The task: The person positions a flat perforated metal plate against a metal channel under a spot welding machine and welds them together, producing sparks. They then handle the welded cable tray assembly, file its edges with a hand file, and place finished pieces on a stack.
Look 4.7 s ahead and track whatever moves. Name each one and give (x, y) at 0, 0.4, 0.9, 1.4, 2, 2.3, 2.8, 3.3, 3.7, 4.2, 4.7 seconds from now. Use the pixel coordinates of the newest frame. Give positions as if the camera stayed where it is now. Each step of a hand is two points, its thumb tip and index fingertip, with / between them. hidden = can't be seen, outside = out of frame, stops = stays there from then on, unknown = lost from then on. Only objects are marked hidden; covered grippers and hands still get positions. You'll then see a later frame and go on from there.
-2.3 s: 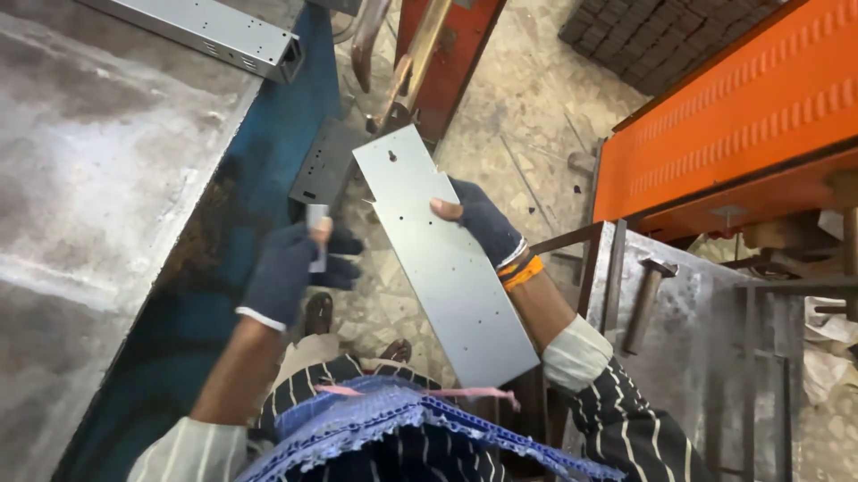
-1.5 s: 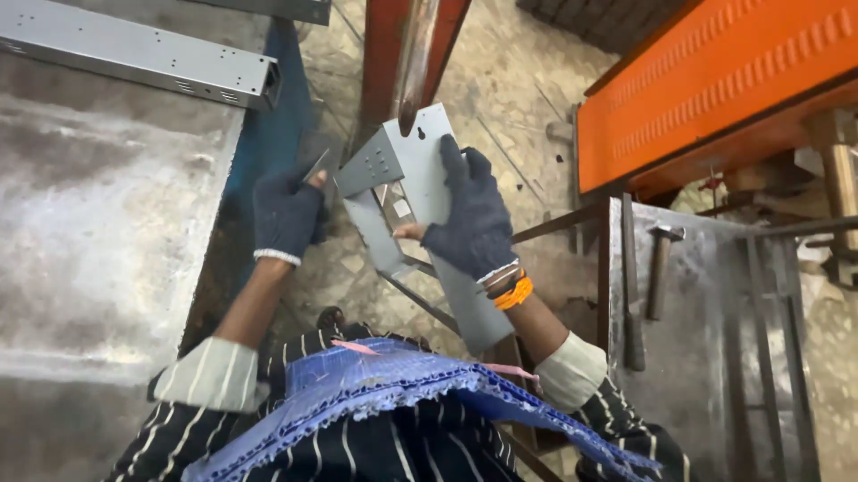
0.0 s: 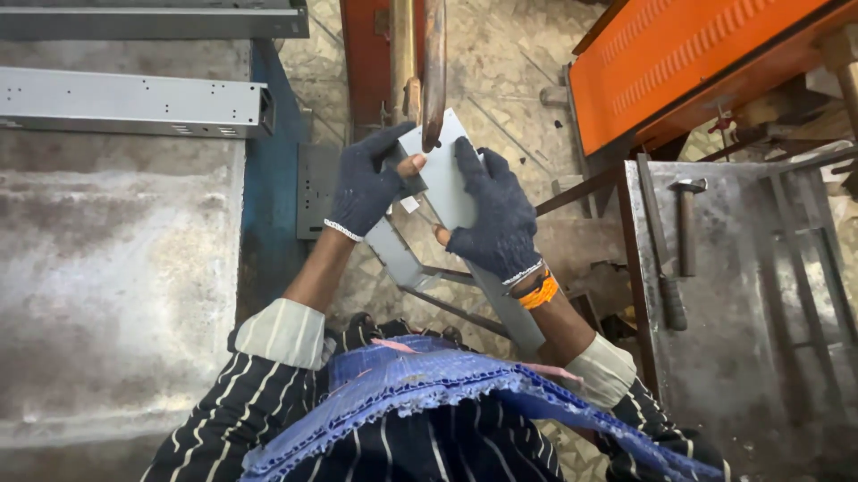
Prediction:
grey sheet-metal frame assembly: (449, 248) (445, 245) (451, 243) (451, 239) (479, 246) (477, 246) (474, 251) (471, 252) (472, 250) (468, 244) (469, 242)
left hand: (423, 159)/(412, 128) (416, 154)/(385, 94) (401, 145)/(400, 114) (404, 138)/(405, 118) (407, 146)/(402, 122) (402, 145)/(397, 127) (404, 144)/(401, 128) (402, 138)/(406, 126) (443, 184)/(404, 123) (431, 157)/(402, 128) (448, 167)/(402, 131)

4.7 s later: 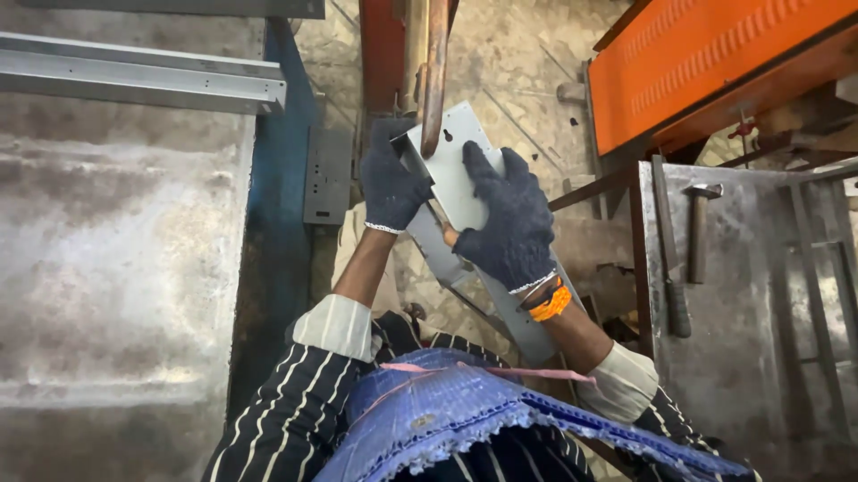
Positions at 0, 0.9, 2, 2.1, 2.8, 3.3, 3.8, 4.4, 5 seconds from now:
grey sheet-metal frame assembly: (472, 241) (470, 241) (504, 208) (502, 216) (452, 227) (529, 260) (558, 290) (527, 277) (455, 252)
small flat metal strip: (399, 138) (392, 131) hidden hidden hidden hidden (423, 212) (409, 169) hidden
left hand: (454, 164)/(410, 126) (445, 153)/(403, 121) (446, 184)/(403, 143) (444, 182)/(405, 134) (436, 185)/(425, 130) (467, 231)/(451, 174) (421, 233)/(416, 228) (403, 186)/(403, 190) (508, 224)/(513, 210)
right hand: (449, 230)/(473, 145) (440, 219)/(464, 139) (477, 215)/(469, 137) (472, 225)/(469, 144) (435, 218)/(501, 137) (485, 251)/(552, 169) (508, 271)/(577, 188) (625, 312)/(733, 207) (618, 261)/(660, 220)

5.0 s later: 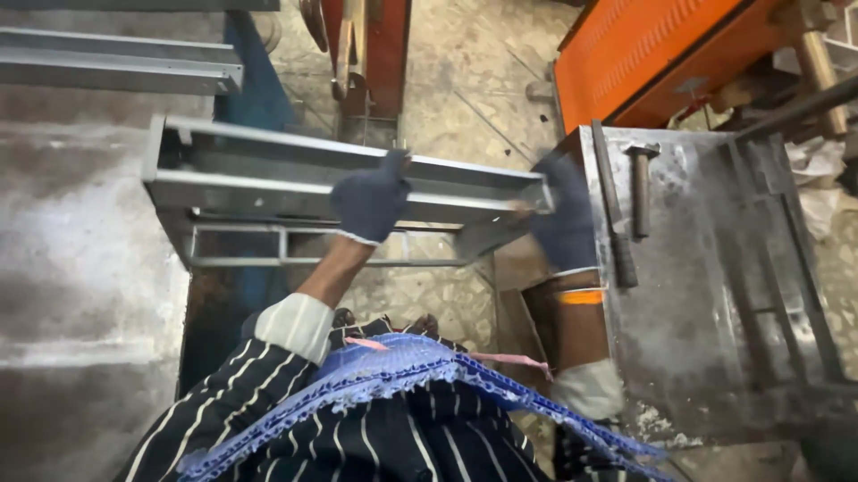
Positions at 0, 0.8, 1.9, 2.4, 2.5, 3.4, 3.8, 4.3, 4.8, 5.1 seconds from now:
grey sheet-metal frame assembly: (349, 201) (382, 223) (286, 260) (289, 221) (290, 210) (279, 185) (268, 177) stops
small flat metal strip: hidden hidden (283, 160) (263, 126) (263, 113) (242, 75) (292, 145) (377, 98) (358, 83) (359, 81)
left hand: (400, 173)/(402, 158) (176, 123)/(180, 120) (279, 176)/(287, 183) (254, 142)/(268, 167) (255, 129)/(270, 154) (231, 90)/(253, 112) (269, 147)/(275, 139) (282, 119)/(270, 69) stops
right hand: (509, 206)/(541, 162) (400, 233)/(426, 226) (381, 225)/(376, 213) (364, 155)/(380, 119) (344, 174)/(367, 113) (325, 157)/(349, 79) (315, 153)/(334, 128) (394, 110)/(390, 100) (367, 89)/(360, 73) (354, 74)/(349, 62)

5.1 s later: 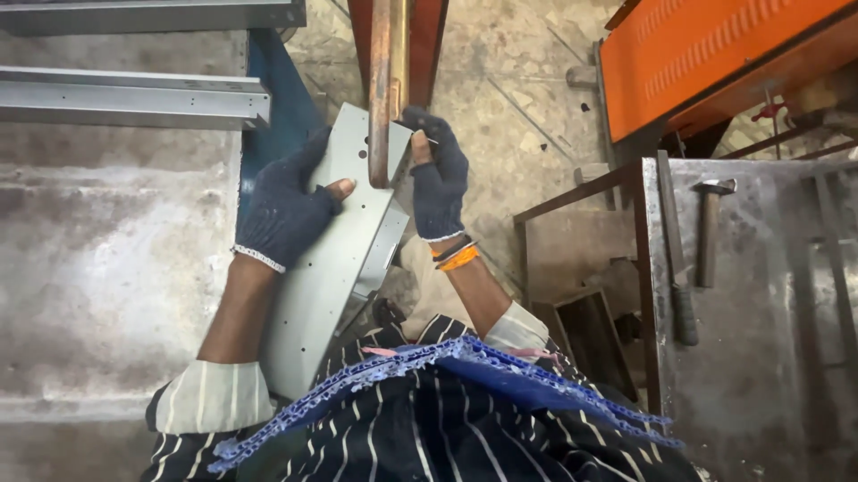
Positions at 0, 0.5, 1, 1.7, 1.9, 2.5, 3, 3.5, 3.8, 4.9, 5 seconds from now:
left hand: (348, 186)/(325, 131) (346, 180)/(318, 129) (341, 178)/(319, 131) (330, 180)/(321, 140) (330, 178)/(321, 141) (342, 186)/(330, 147) stops
right hand: (418, 132)/(411, 116) (404, 117)/(387, 107) (402, 130)/(385, 112) (401, 149)/(388, 127) (403, 151)/(391, 129) (411, 153)/(403, 133) (415, 147)/(406, 129) (413, 150)/(407, 132) (416, 150)/(411, 131) (371, 191)/(410, 137) (371, 189)/(410, 135)

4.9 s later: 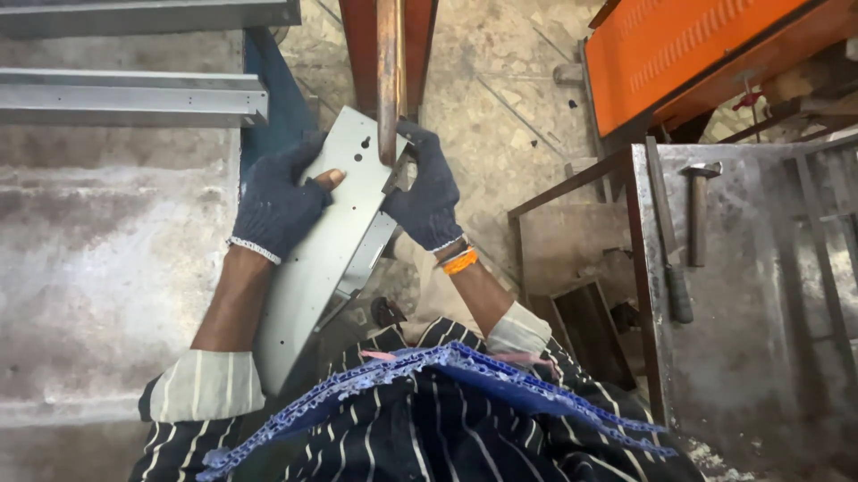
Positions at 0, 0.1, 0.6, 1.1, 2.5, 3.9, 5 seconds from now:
grey sheet-metal frame assembly: (326, 250) (326, 248) (327, 251) (327, 250) (327, 217) (317, 226) (447, 283)
small flat metal strip: hidden hidden hidden hidden hidden (417, 165) (504, 208)
left hand: (340, 173)/(327, 135) (340, 174)/(326, 138) (343, 172)/(327, 136) (341, 171)/(331, 137) (351, 145)/(339, 111) (319, 130)/(309, 163) (502, 208)/(488, 182)
right hand: (366, 182)/(403, 128) (365, 179)/(403, 126) (368, 180)/(404, 126) (369, 180)/(402, 125) (396, 172)/(424, 112) (411, 178)/(411, 146) (527, 200)/(523, 190)

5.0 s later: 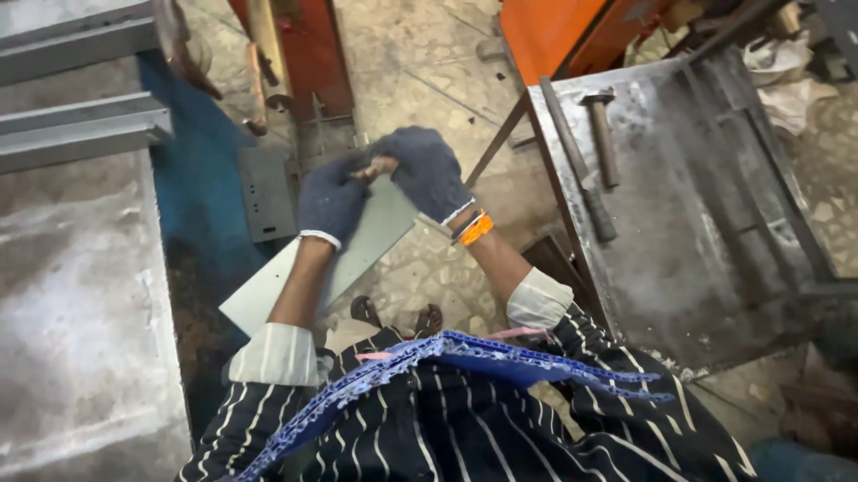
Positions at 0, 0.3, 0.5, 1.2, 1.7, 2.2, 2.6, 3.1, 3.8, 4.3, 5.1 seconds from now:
grey sheet-metal frame assembly: (328, 254) (367, 236) (370, 227) (579, 232) (829, 239) outside (672, 179) stops
small flat metal strip: (369, 170) (404, 140) (417, 131) (453, 96) (474, 119) (490, 136) (500, 147) (371, 177) (135, 156) (145, 156) (49, 193)
long flat hand file: (576, 161) (576, 161) (576, 161) (576, 161) (576, 161) (576, 161) (576, 161) (585, 180) (357, 142) (316, 129) (238, 179)
left hand: (369, 171)/(355, 148) (406, 156)/(402, 165) (420, 145)/(417, 162) (463, 100)/(461, 93) (547, 153)/(544, 163) (561, 153)/(550, 165) (518, 151)/(511, 157) (394, 167)/(412, 179) (137, 143)/(186, 156) (175, 128)/(190, 152) (139, 146)/(161, 178)
right hand: (384, 156)/(377, 147) (484, 196)/(485, 168) (456, 247)/(463, 231) (565, 227)/(624, 228) (760, 147)/(809, 145) (750, 133)/(816, 98) (647, 150)/(677, 130) (565, 211)/(592, 196) (405, 169)/(393, 138) (339, 150)/(324, 113) (257, 189)/(253, 165)

